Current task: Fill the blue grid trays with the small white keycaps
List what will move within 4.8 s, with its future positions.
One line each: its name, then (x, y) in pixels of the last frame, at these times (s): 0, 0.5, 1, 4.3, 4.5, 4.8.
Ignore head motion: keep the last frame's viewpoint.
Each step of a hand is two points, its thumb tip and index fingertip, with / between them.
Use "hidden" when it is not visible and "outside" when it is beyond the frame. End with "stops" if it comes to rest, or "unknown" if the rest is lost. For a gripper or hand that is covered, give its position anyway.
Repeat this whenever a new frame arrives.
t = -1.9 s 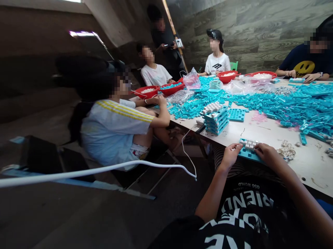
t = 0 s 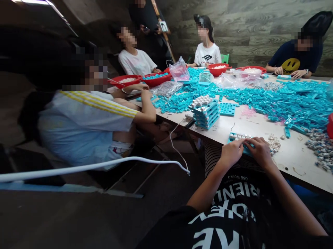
left hand: (243, 145)/(247, 139) (244, 143)/(246, 141) (243, 143)/(245, 142) (235, 143)/(237, 156) unknown
right hand: (247, 143)/(245, 141) (248, 143)/(246, 147) (247, 143)/(246, 147) (257, 144)/(260, 136) (256, 146)/(257, 141) (267, 147)/(270, 140)

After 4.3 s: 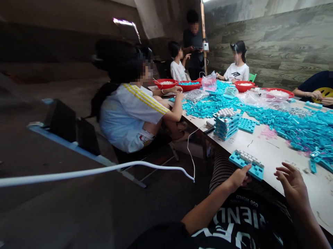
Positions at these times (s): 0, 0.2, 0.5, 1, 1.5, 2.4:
right hand: (277, 172)/(281, 164) (275, 174)/(276, 168) (287, 178)/(291, 171) (283, 180)/(296, 168) (286, 182)/(292, 179) (282, 181)/(284, 177)

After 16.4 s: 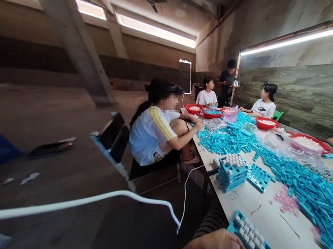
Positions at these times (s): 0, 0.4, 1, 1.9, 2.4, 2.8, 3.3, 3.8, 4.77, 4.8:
left hand: outside outside outside outside outside outside (251, 244)/(252, 242) outside/(254, 245) outside outside

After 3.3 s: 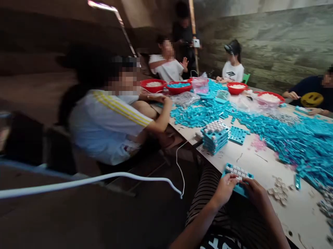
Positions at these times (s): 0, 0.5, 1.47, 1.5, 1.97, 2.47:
left hand: (239, 177)/(239, 177) (243, 181)/(241, 178) (239, 181)/(236, 183) (239, 181)/(236, 182) (239, 183)/(240, 176) (243, 185)/(245, 177)

